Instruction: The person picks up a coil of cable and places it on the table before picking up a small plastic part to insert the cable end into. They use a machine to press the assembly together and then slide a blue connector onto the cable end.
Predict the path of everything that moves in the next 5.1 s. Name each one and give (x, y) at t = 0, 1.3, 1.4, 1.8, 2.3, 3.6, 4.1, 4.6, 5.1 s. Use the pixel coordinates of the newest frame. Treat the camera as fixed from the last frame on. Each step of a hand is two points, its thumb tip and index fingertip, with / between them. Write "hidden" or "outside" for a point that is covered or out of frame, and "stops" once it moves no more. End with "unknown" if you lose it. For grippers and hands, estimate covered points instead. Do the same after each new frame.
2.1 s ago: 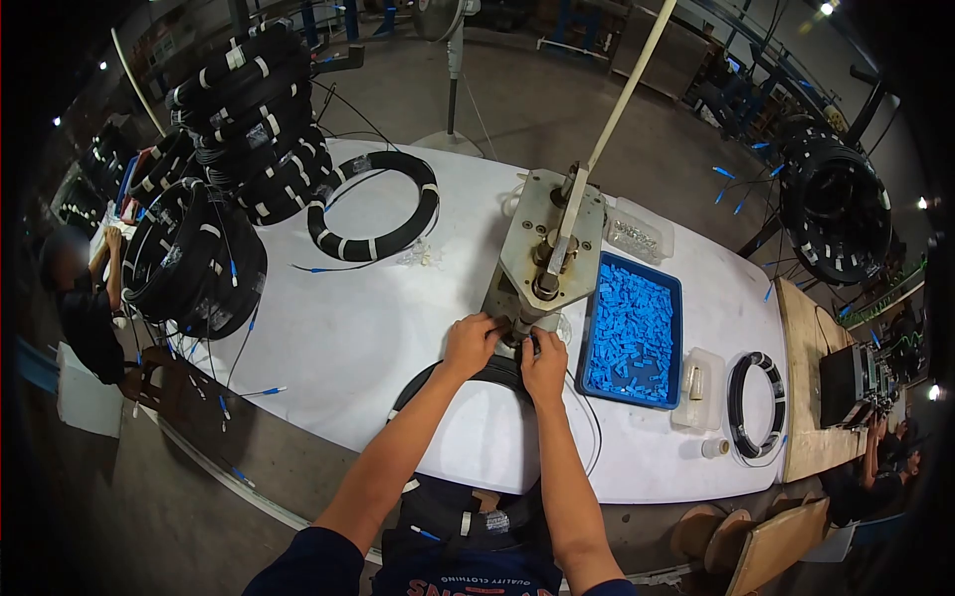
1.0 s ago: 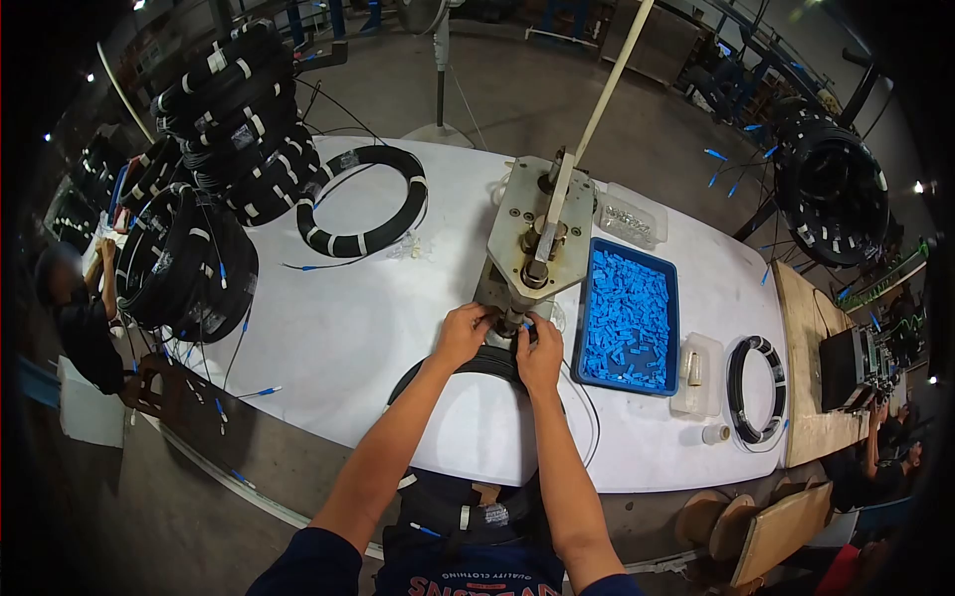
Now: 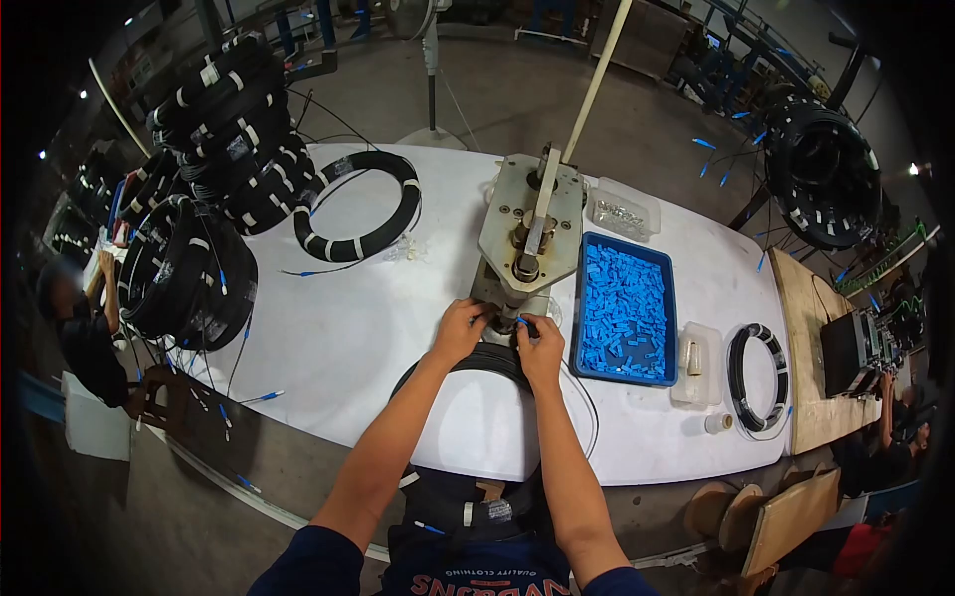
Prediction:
black cable coil with blue-booted end: (491, 359) (521, 394) (534, 400) (519, 384) (520, 374) (462, 402) (430, 430) (438, 421) (440, 420)
small blue plastic connector housing: hidden hidden hidden hidden hidden (521, 460) (495, 489) (499, 489) (498, 482)
left hand: (486, 316)/(493, 307) (538, 363)/(544, 345) (563, 364)/(567, 349) (585, 374)/(588, 370) (587, 373)/(589, 372) (493, 456)/(497, 447) (480, 483)/(485, 472) (485, 483)/(486, 480) (480, 467)/(478, 471)
right hand: (522, 326)/(524, 319) (553, 372)/(555, 367) (567, 375)/(566, 371) (583, 387)/(588, 384) (613, 373)/(616, 359) (514, 464)/(523, 448) (486, 493)/(496, 483) (485, 495)/(504, 486) (474, 488)/(503, 482)

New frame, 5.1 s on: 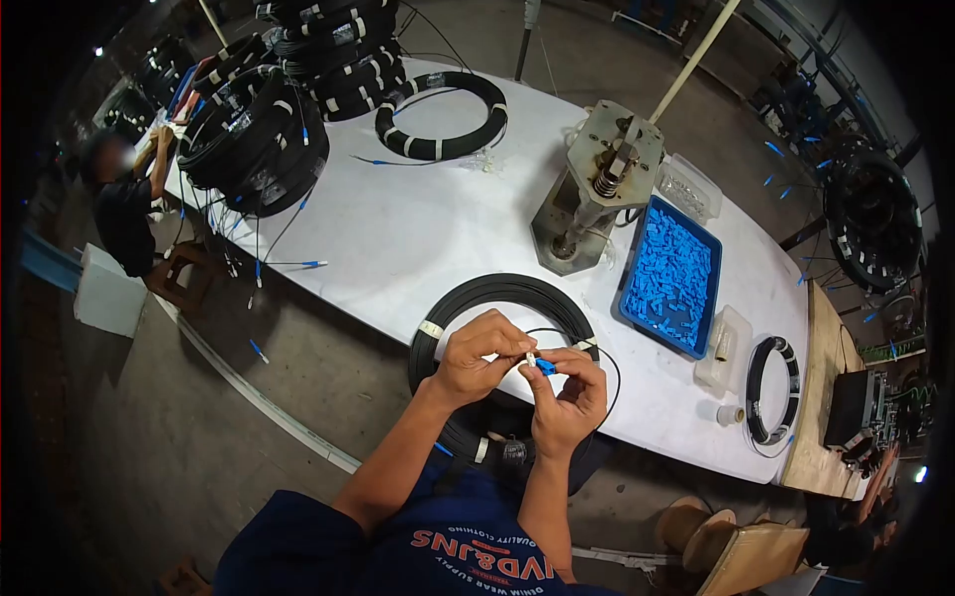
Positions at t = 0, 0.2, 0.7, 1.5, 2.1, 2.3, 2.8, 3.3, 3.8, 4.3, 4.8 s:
black cable coil with blue-booted end: (504, 288) (514, 289) (514, 288) (519, 281) stops
small blue plastic connector housing: (545, 365) (553, 378) (552, 382) (548, 370) (550, 365) (551, 370) (556, 374) (545, 375) (552, 370) (566, 379) (556, 369)
left hand: (526, 352)/(527, 351) (535, 363)/(531, 362) (537, 378)/(528, 371) (535, 367)/(538, 359) (536, 359)/(543, 354) (541, 364)/(544, 358) (539, 365)/(544, 361) (535, 358)/(541, 355) (531, 371)/(541, 363) stops
right hand: (518, 367)/(551, 366) (527, 377)/(566, 374) (525, 378)/(554, 373) (527, 368)/(548, 359) (522, 367)/(552, 359) (529, 370)/(555, 365) (536, 377)/(562, 370) (530, 376)/(550, 367) (537, 373)/(559, 365) (549, 378)/(573, 372) (537, 375)/(564, 365)

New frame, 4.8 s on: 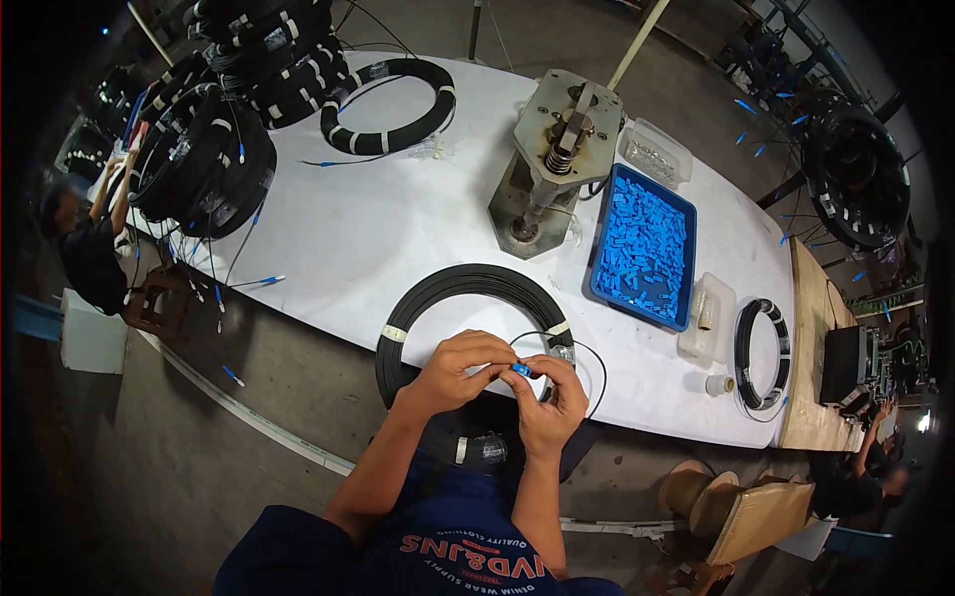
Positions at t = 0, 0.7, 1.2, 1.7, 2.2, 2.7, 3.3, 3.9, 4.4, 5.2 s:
black cable coil with blue-booted end: (476, 279) (499, 282) (505, 282) (525, 284) stops
small blue plastic connector housing: (521, 368) (504, 324) (513, 328) (552, 367) (540, 348) (535, 350) (538, 348) (546, 344) (521, 319) (522, 346)
left hand: (504, 368)/(511, 360) (505, 342)/(507, 332) (508, 341)/(518, 311) (551, 378)/(565, 360) (541, 360)/(547, 338) (535, 360)/(541, 345) (542, 357)/(546, 343) (550, 354)/(554, 341) (520, 324)/(527, 312) (525, 353)/(531, 339)
right hand: (501, 376)/(529, 363) (511, 347)/(516, 334) (520, 353)/(521, 343) (547, 364)/(541, 354) (539, 366)/(539, 357) (545, 363)/(548, 362) (552, 363)/(555, 361) (554, 356)/(555, 357) (556, 360)/(570, 342) (548, 369)/(558, 357)

